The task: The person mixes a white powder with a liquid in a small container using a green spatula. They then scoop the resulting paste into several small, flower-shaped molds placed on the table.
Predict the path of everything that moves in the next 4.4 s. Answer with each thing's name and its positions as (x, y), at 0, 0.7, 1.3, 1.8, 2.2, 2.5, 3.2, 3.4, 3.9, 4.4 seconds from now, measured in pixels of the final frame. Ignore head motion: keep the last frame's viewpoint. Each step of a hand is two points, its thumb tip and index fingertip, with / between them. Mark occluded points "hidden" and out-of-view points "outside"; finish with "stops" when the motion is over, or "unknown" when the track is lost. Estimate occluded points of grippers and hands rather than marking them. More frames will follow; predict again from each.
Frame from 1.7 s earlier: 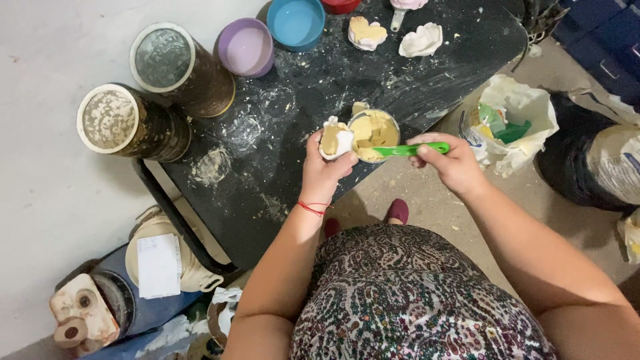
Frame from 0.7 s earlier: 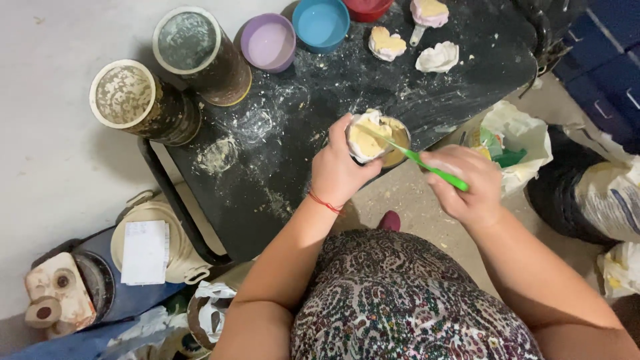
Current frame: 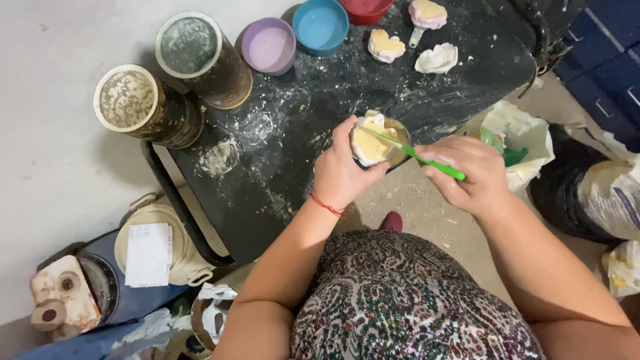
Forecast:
green spatula: (412, 152) (444, 156) (427, 149) (433, 146) (429, 154) (444, 149) (409, 147) (411, 138) stops
white flower-shaped mold: (372, 139) (372, 143) (375, 143) (373, 143) (375, 143) (376, 144) (363, 98) (374, 81) (397, 80) (453, 50)
white flower-shaped mold: (436, 59) (436, 59) (436, 59) (436, 59) (436, 59) (436, 59) (436, 59) (436, 59) (430, 61) (546, 63)
left hand: (388, 166)/(353, 118) (380, 167)/(350, 120) (386, 171)/(356, 122) (385, 170)/(353, 122) (385, 170)/(357, 122) (384, 172)/(358, 122) (372, 123)/(346, 78) (379, 109)/(357, 69) (396, 107)/(382, 69) (444, 80)/(434, 42)
right hand: (424, 169)/(418, 155) (458, 170)/(453, 155) (441, 167)/(434, 145) (451, 164)/(446, 146) (448, 172)/(440, 153) (456, 165)/(450, 145) (422, 149)/(420, 141) (460, 131)/(456, 116) (434, 82)/(424, 45) (528, 92)/(558, 56)

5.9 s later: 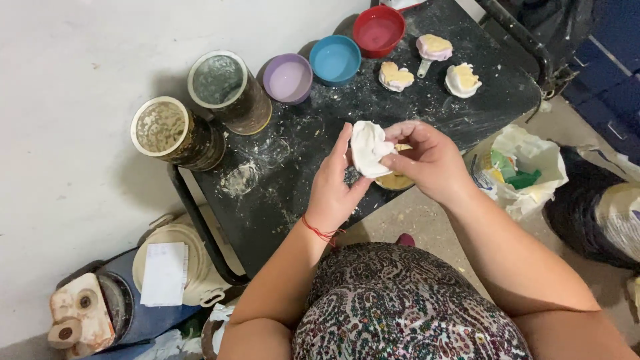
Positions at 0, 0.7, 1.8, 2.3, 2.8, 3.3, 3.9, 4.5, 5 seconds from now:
green spatula: (402, 147) hidden (420, 178) (419, 182) (429, 172) (446, 177) (454, 177) (440, 159) (414, 174)
white flower-shaped mold: (370, 149) (391, 159) (371, 169) (357, 163) (383, 157) (383, 158) (379, 156) (350, 147) (335, 173)
left hand: (372, 175)/(346, 125) (375, 181)/(382, 181) (370, 182)/(370, 184) (357, 179)/(359, 178) (382, 178)/(383, 178) (376, 177)/(377, 180) (371, 176)/(373, 175) (349, 168)/(349, 165) (331, 193)/(332, 189)
right hand: (379, 162)/(385, 136) (403, 168)/(410, 138) (413, 182)/(417, 176) (441, 175)/(429, 176) (430, 182)/(439, 178) (449, 192)/(452, 175) (459, 194)/(459, 174) (448, 165)/(447, 155) (410, 177)/(410, 172)

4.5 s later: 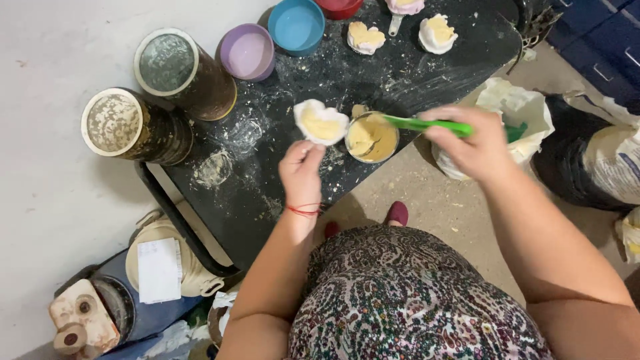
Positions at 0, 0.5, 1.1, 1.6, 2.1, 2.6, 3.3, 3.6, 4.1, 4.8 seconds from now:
green spatula: (418, 124) (394, 142) (364, 166) (365, 135) (370, 129) (374, 131) stops
small metal mixing cup: (371, 137) (366, 146) (345, 157) (344, 133) stops
white flower-shaped mold: (321, 122) (312, 151) (296, 157) (314, 154) (339, 154) (343, 157) (347, 156) (346, 153) stops
left hand: (324, 144)/(323, 141) (311, 172)/(311, 168) (296, 179)/(298, 176) (314, 175)/(314, 170) (340, 173)/(339, 169) stops
right hand: (426, 129)/(424, 119) (389, 146)/(390, 141) (359, 172)/(364, 163) (359, 148)/(366, 142) (379, 126)/(378, 124) stops

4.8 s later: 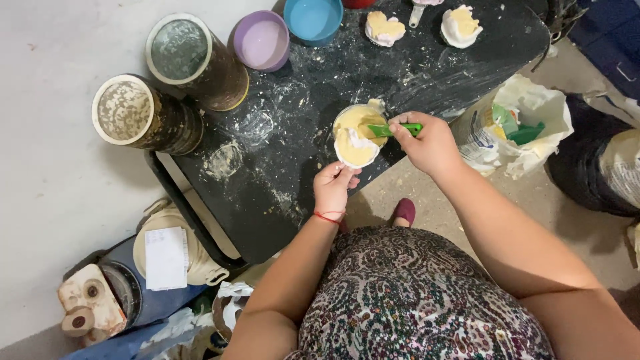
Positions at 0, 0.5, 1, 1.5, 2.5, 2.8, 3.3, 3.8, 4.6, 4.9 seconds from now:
green spatula: (391, 130) (392, 121) (390, 139) (401, 129) (417, 136) (409, 139) (413, 138) (415, 140) (386, 132) (389, 132)
white flower-shaped mold: (355, 148) (330, 143) (326, 136) (333, 136) (343, 137) (345, 136) (349, 138) (352, 138) (351, 150) (352, 148)
left hand: (351, 167)/(351, 164) (324, 163)/(326, 161) (327, 153)/(330, 148) (329, 156)/(328, 150) (338, 156)/(341, 160) (339, 156)/(341, 169) (340, 158)/(342, 162) (342, 158)/(345, 161) (347, 168)/(348, 169) (348, 167)/(348, 167)
right hand: (393, 125)/(395, 122) (392, 131)/(395, 120) (401, 132)/(400, 130) (422, 133)/(424, 120) (435, 148)/(436, 132) (426, 155)/(426, 135) (426, 150)/(428, 136) (426, 150)/(432, 137) (396, 126)/(399, 125) (403, 124)/(400, 124)

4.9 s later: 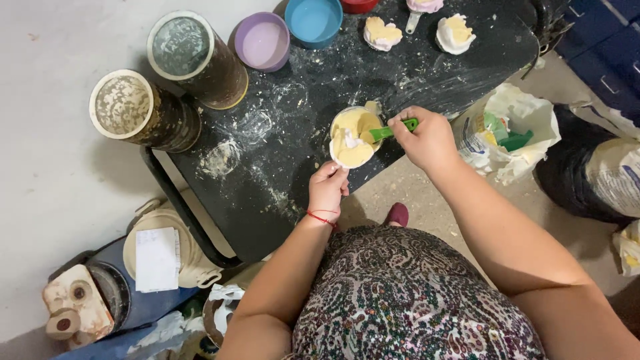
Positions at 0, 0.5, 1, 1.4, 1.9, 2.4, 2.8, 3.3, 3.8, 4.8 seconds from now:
green spatula: (387, 131) (386, 131) (393, 125) (400, 130) (404, 98) (394, 109) (387, 120) (389, 131) (414, 131) (550, 112)
small metal mixing cup: (357, 131) (357, 131) (357, 131) (357, 131) (357, 131) (357, 131) (357, 131) (357, 131) (377, 144) (499, 126)
white flower-shaped mold: (350, 148) (352, 147) (346, 143) (335, 128) (342, 138) (335, 127) (332, 134) (334, 129) (344, 69) (427, 61)
left hand: (346, 166)/(346, 167) (345, 167)/(347, 169) (336, 161)/(337, 165) (322, 148)/(325, 148) (324, 152)/(327, 152) (318, 141)/(319, 142) (318, 150)/(320, 151) (325, 148)/(324, 160) (328, 92)/(329, 93) (404, 88)/(404, 89)
right hand: (401, 123)/(398, 124) (399, 123)/(399, 122) (399, 123)/(400, 114) (395, 138)/(400, 125) (410, 101)/(412, 93) (390, 121)/(395, 104) (388, 124)/(394, 113) (390, 135)/(396, 119) (419, 121)/(411, 116) (526, 116)/(513, 97)

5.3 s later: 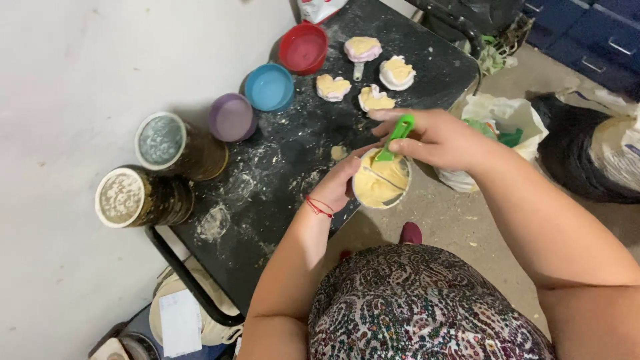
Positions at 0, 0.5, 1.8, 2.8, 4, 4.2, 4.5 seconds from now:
green spatula: (394, 140) (341, 195) (446, 147) (358, 132) (385, 101) stops
small metal mixing cup: (381, 178) (342, 184) (416, 145) (328, 119) (320, 145) stops
left hand: (367, 156)/(389, 141) (324, 156)/(343, 154) (373, 132)/(391, 123) (329, 119)/(320, 104) (299, 145)/(310, 138) stops
right hand: (392, 147)/(375, 118) (359, 188)/(365, 191) (480, 145)/(468, 145) (381, 142)/(380, 135) (394, 115)/(396, 105) stops

